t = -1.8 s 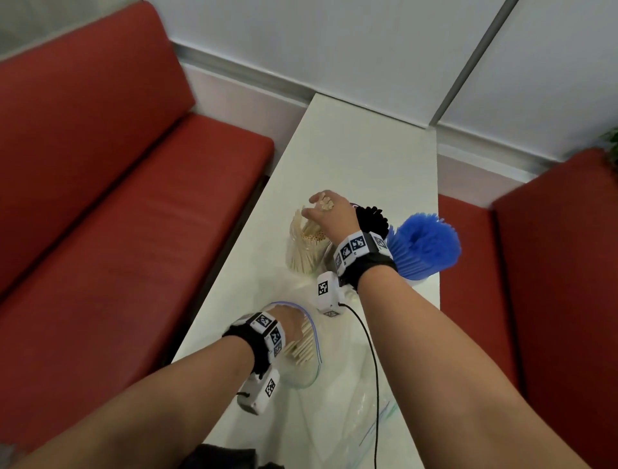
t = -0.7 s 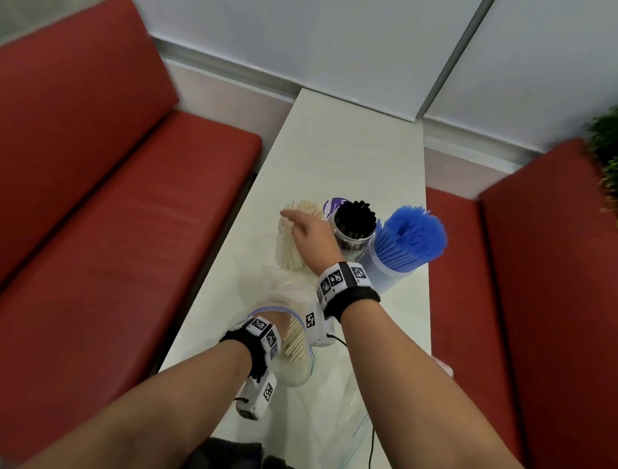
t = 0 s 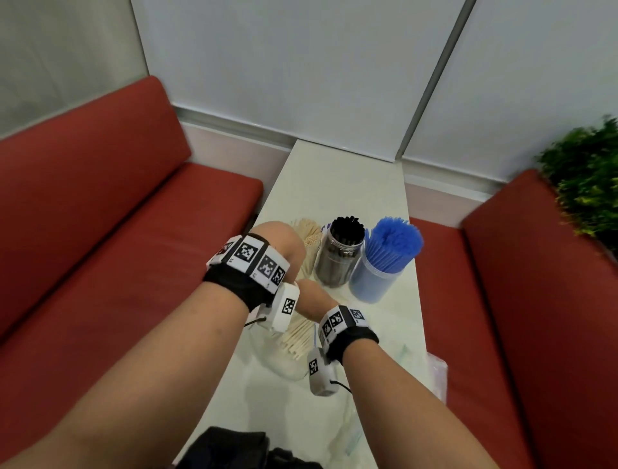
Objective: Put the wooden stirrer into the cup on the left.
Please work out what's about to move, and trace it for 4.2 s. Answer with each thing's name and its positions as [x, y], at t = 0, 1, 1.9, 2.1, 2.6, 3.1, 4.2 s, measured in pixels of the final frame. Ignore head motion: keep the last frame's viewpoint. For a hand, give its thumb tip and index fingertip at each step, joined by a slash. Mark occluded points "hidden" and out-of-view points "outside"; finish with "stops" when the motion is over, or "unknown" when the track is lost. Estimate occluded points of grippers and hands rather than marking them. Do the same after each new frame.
bunch of wooden stirrers: hidden [366, 218] [335, 199] [315, 212] [310, 220] hidden hidden
left hand: [291, 271]/[281, 275] [350, 247]/[365, 256] [302, 268]/[302, 281] [298, 313]/[299, 321] [295, 315]/[291, 318] [289, 324]/[284, 313] [274, 305]/[263, 300]
right hand: [282, 302]/[290, 304] [333, 215]/[350, 232] [334, 192]/[334, 199] [313, 203]/[315, 215] [302, 209]/[307, 207] [298, 224]/[299, 216] [286, 300]/[271, 285]

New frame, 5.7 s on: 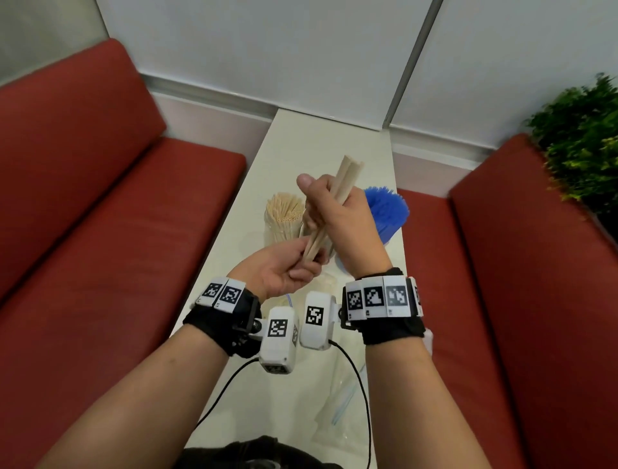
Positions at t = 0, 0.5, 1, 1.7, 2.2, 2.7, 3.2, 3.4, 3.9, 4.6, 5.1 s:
bunch of wooden stirrers: [330, 210] [330, 236] [306, 173] hidden hidden hidden hidden hidden hidden hidden hidden
bunch of wooden stirrers: hidden hidden hidden hidden hidden hidden hidden hidden [353, 180] [326, 202] [317, 197]
left hand: [321, 245]/[322, 250] [311, 249]/[319, 260] [275, 298]/[286, 304] [280, 320]/[272, 298] [266, 306]/[266, 300] [262, 298]/[261, 297] [270, 258]/[264, 262] [280, 248]/[277, 247] [292, 202]/[314, 220] [312, 219]/[317, 237] [274, 241]/[283, 253]
right hand: [301, 179]/[320, 208] [315, 235]/[316, 243] [302, 173]/[302, 176] [274, 194]/[276, 168] [274, 197]/[282, 165] [282, 213]/[274, 189] [266, 298]/[258, 281] [267, 269]/[273, 281] [324, 154]/[340, 191] [308, 178]/[309, 205] [311, 188]/[311, 195]

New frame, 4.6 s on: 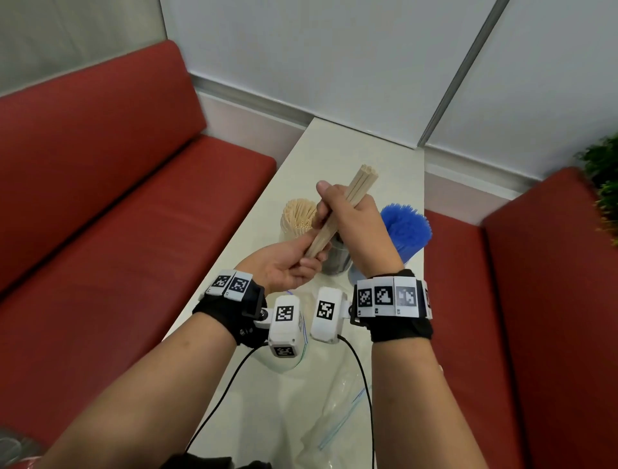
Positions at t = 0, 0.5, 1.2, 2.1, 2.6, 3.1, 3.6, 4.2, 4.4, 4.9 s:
bunch of wooden stirrers: [340, 213] [333, 207] [306, 206] hidden hidden hidden hidden hidden hidden hidden
bunch of wooden stirrers: hidden hidden hidden hidden hidden [268, 279] [307, 233] [320, 224] [313, 235] [309, 243]
left hand: [324, 228]/[327, 248] [285, 246]/[292, 259] [294, 317]/[281, 306] [275, 305]/[271, 303] [267, 300]/[265, 292] [260, 253]/[254, 256] [309, 163]/[322, 173] [316, 256]/[319, 262] [307, 256]/[307, 263] [288, 255]/[289, 267]
right hand: [322, 185]/[320, 213] [327, 196]/[326, 203] [295, 196]/[303, 181] [288, 207]/[293, 186] [283, 275]/[260, 253] [253, 283]/[249, 290] [284, 221]/[293, 236] [293, 203]/[306, 212] [289, 205]/[296, 213] [296, 234]/[297, 243]

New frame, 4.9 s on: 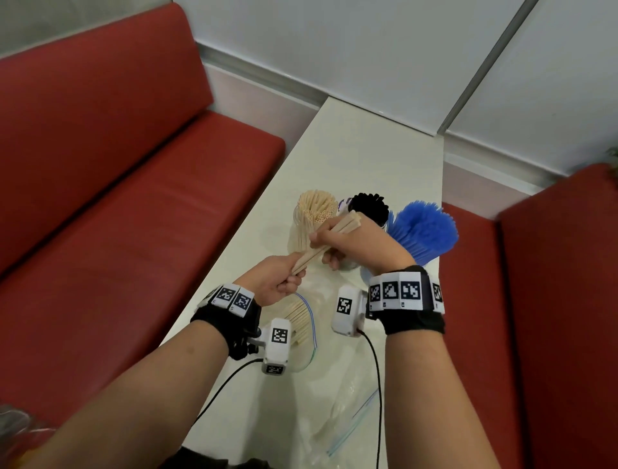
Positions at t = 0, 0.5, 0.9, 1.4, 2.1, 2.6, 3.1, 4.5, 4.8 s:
bunch of wooden stirrers: [326, 243] [336, 190] [320, 191] hidden hidden hidden hidden hidden hidden
bunch of wooden stirrers: hidden hidden hidden hidden [284, 294] [338, 217] [343, 188] [327, 193] [317, 195]
left hand: [302, 253]/[303, 266] [290, 315]/[292, 322] [303, 321]/[288, 307] [282, 312]/[283, 308] [276, 273]/[272, 275] [258, 149]/[282, 180] [321, 222]/[338, 232] [301, 308]/[296, 307] [308, 306]/[299, 304]
right hand: [314, 235]/[316, 245] [329, 180]/[328, 187] [309, 181]/[317, 163] [298, 197]/[309, 183] [273, 307]/[266, 286] [303, 209]/[320, 238] [311, 154]/[326, 169] [317, 188]/[320, 196] [310, 177]/[320, 160]

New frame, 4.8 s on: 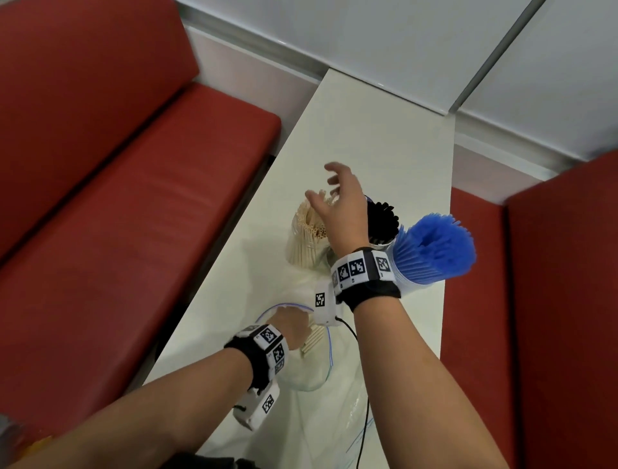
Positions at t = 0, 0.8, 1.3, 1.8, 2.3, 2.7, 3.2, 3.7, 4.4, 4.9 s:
bunch of wooden stirrers: hidden hidden hidden [287, 316] [370, 250] [366, 217] [342, 230] [343, 195] hidden hidden
left hand: [309, 325]/[299, 320] [292, 329]/[291, 327] [284, 340]/[275, 339] [322, 310]/[283, 310] [337, 223]/[349, 265] [340, 236]/[347, 257] [308, 248]/[314, 254] [305, 229]/[293, 226] [298, 239]/[297, 233] [291, 349]/[293, 356]
right hand: [311, 192]/[323, 170] [316, 208]/[317, 187] [296, 330]/[268, 306] [266, 324]/[269, 332] [330, 211]/[354, 253] [329, 195]/[351, 230] [324, 233]/[326, 236] [330, 201]/[333, 202] [291, 226]/[311, 198] [307, 273]/[294, 286]

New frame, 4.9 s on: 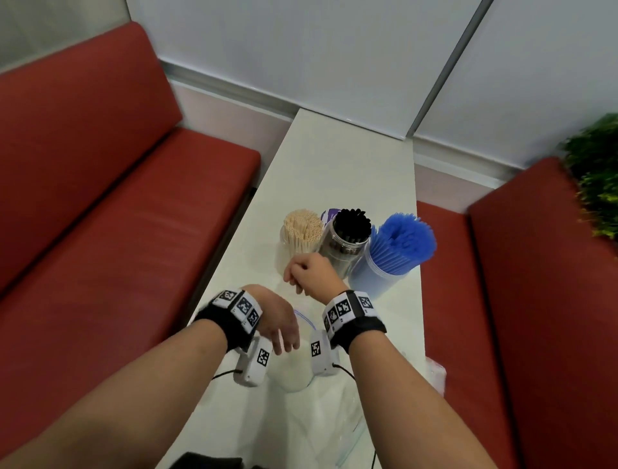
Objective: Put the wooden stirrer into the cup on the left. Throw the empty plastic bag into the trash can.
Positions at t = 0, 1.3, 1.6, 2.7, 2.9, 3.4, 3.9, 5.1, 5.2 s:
clear plastic zip bag: [294, 353] [294, 353] [271, 346] [292, 308] [310, 290] [336, 284] [347, 303] [339, 369] [346, 370]
single wooden stirrer: hidden [321, 203] [316, 206] [297, 235] stops
left hand: [289, 339]/[292, 347] [267, 369]/[283, 328] [253, 398]/[280, 339] [285, 293]/[296, 301] [291, 248]/[284, 259] [273, 228]/[283, 238] [370, 271]/[343, 281] [366, 338]/[372, 343] [376, 321]/[389, 334]
right hand: [298, 269]/[287, 281] [315, 190]/[310, 213] [310, 199]/[308, 218] [315, 277]/[330, 272] [327, 275]/[337, 285] [398, 292]/[390, 310] [343, 317]/[382, 269] [353, 356]/[362, 305] [344, 369]/[346, 354]

